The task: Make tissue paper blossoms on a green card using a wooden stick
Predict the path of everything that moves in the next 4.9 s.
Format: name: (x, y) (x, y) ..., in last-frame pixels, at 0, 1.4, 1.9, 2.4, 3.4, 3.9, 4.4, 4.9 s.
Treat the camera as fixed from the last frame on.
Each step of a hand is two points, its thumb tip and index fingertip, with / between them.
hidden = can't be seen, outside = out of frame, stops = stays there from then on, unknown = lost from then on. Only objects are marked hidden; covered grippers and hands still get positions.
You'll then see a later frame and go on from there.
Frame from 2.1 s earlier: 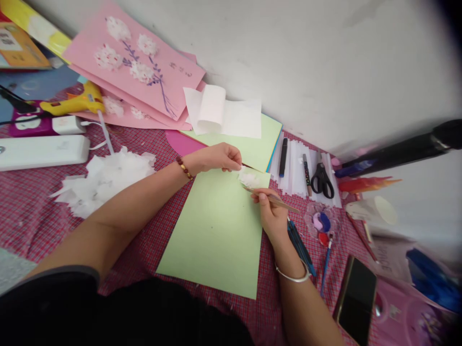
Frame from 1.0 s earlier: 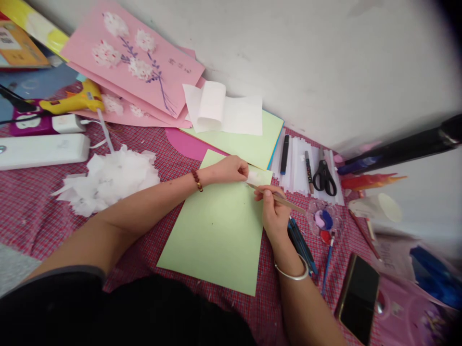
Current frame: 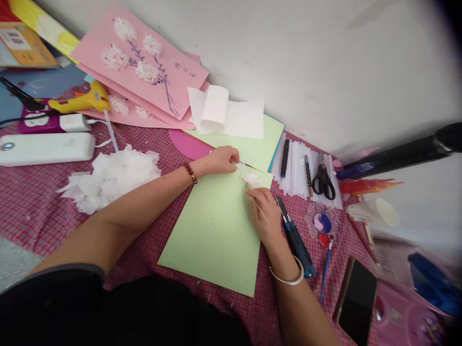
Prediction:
wooden stick: (260, 204) (282, 202) (285, 203) (277, 204) (286, 202) (274, 201) stops
small white tissue piece: (240, 166) (244, 180) (255, 183) (254, 182) (248, 179) stops
left hand: (231, 167)/(235, 165) (230, 184)/(229, 186) (244, 181)/(242, 184) (246, 179)/(245, 182) (244, 149)/(242, 154) (249, 164)/(244, 168) (253, 172)/(248, 174) (248, 183)/(250, 185)
right hand: (252, 199)/(245, 196) (273, 194)/(266, 194) (277, 194)/(269, 194) (268, 196)/(261, 195) (280, 194)/(271, 195) (267, 194)/(260, 193) (263, 192)/(256, 190) (265, 191)/(258, 189)

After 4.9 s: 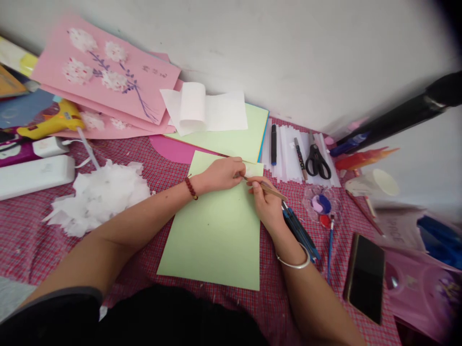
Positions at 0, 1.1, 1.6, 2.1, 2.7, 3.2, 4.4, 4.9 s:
wooden stick: (266, 188) (264, 192) (268, 187) (274, 190) (279, 190) (280, 189) (279, 191) (258, 206)
small white tissue piece: hidden hidden hidden hidden hidden (144, 215) (171, 200) (232, 204)
left hand: (238, 177)/(241, 179) (224, 151)/(232, 143) (134, 3)/(171, 39) unknown
right hand: (255, 183)/(249, 182) (253, 186)/(246, 187) (258, 181)/(252, 183) (259, 186)/(254, 187) (264, 185)/(259, 186) (263, 184)/(259, 186) (264, 185)/(259, 185) (236, 203)/(244, 198)

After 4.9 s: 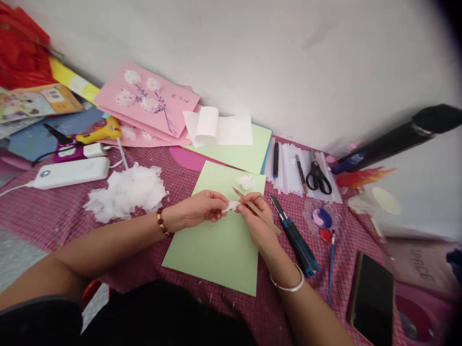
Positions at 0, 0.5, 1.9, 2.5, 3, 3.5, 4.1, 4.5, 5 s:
wooden stick: (256, 210) (258, 209) (264, 193) (266, 198) (251, 200) (273, 198) (268, 201) (251, 212) (246, 213)
small white tissue piece: (233, 206) (235, 197) (240, 184) (242, 182) (239, 180) hidden hidden hidden hidden
small white tissue piece: (226, 210) hidden (210, 225) (210, 225) (210, 225) (210, 225) (210, 225) (217, 223) (231, 212)
left hand: (229, 211)/(228, 214) (236, 198)/(231, 200) (234, 184)/(240, 185) (236, 183)/(240, 182) (234, 171)/(236, 170) (216, 132)/(225, 147) (206, 219)/(205, 221) (210, 219)/(212, 221) (221, 216)/(225, 218)
right hand: (237, 206)/(244, 202) (244, 202)/(247, 198) (256, 189)/(251, 188) (256, 193)/(252, 192) (247, 199)/(239, 196) (265, 192)/(259, 193) (255, 196)/(249, 196) (237, 206)/(233, 207) (232, 213)/(234, 212)

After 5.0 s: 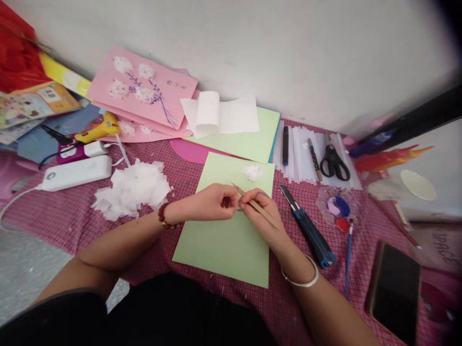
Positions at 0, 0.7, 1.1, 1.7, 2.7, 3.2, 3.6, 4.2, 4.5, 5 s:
wooden stick: (256, 206) (279, 200) (285, 191) (281, 185) (285, 182) (289, 184) (282, 187) (261, 192) (293, 187) (285, 190)
small white tissue piece: (239, 205) (238, 187) (243, 168) (243, 174) (251, 174) (255, 172) (255, 172) (248, 170) hidden hidden
left hand: (229, 210)/(233, 212) (237, 186)/(229, 187) (242, 166)/(236, 165) (241, 174)/(240, 175) (249, 176)/(247, 177) (248, 177)/(248, 179) (248, 175)/(249, 178) (244, 162)/(244, 162) (219, 119)/(220, 119) (148, 175)/(148, 176)
right hand: (240, 206)/(243, 205) (265, 190)/(262, 188) (272, 185)/(264, 185) (270, 179)/(264, 179) (275, 176)/(267, 178) (279, 177)/(271, 178) (271, 180)/(264, 181) (259, 189)/(253, 187) (284, 181)/(276, 182) (269, 186)/(266, 188)

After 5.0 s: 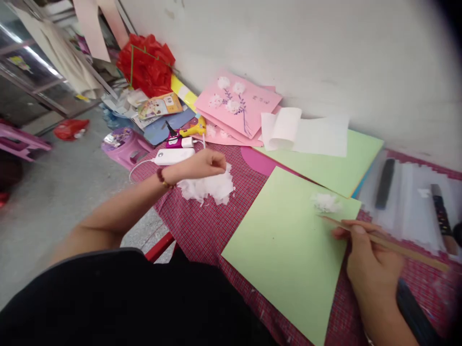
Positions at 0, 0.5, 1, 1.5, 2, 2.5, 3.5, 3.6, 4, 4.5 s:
wooden stick: (383, 241) (377, 240) (380, 243) (392, 250) (374, 248) (371, 248) (367, 249) (367, 251) (366, 253) (393, 246)
small white tissue piece: hidden (226, 199) (247, 196) (347, 215) (340, 222) (343, 224) (338, 227) (337, 229) (333, 224) (341, 205)
left hand: (224, 172)/(224, 173) (227, 201)/(220, 200) (250, 197)/(239, 199) (328, 213)/(355, 208) (330, 217)/(361, 213) (339, 222)/(341, 226) (344, 227)/(344, 226) (342, 228)/(341, 229) (343, 219)/(339, 221) (311, 163)/(304, 168)
right hand: (354, 227)/(345, 226) (351, 226)/(341, 226) (352, 227)/(342, 225) (368, 228)/(352, 227) (336, 224)/(334, 231) (336, 225)/(335, 231) (329, 227)/(330, 237) (329, 227)/(328, 237) (335, 226)/(330, 239) (368, 228)/(363, 225)

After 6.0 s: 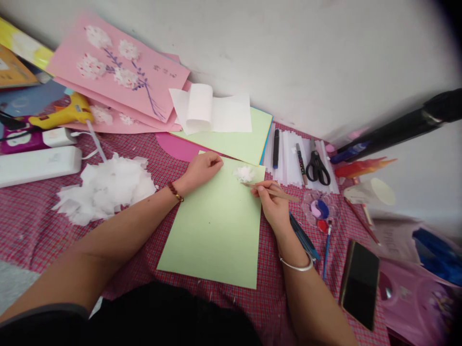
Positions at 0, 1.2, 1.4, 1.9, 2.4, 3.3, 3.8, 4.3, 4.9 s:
wooden stick: (272, 192) (273, 189) (274, 189) (274, 188) (275, 187) (273, 192) (285, 194) (278, 193) (280, 192)
left hand: (219, 164)/(219, 169) (219, 165)/(219, 160) (220, 164)/(220, 165) (240, 182)/(243, 179) (243, 187)/(242, 189) (244, 174)/(246, 179) (234, 155)/(234, 157) (189, 150)/(188, 151) (156, 207)/(154, 209)
right hand: (260, 186)/(256, 188) (260, 184)/(257, 186) (262, 182)/(258, 184) (262, 181)/(259, 183) (263, 181)/(259, 183) (262, 186)/(258, 189) (273, 185)/(266, 187) (265, 188)/(260, 189) (262, 188)/(257, 189)

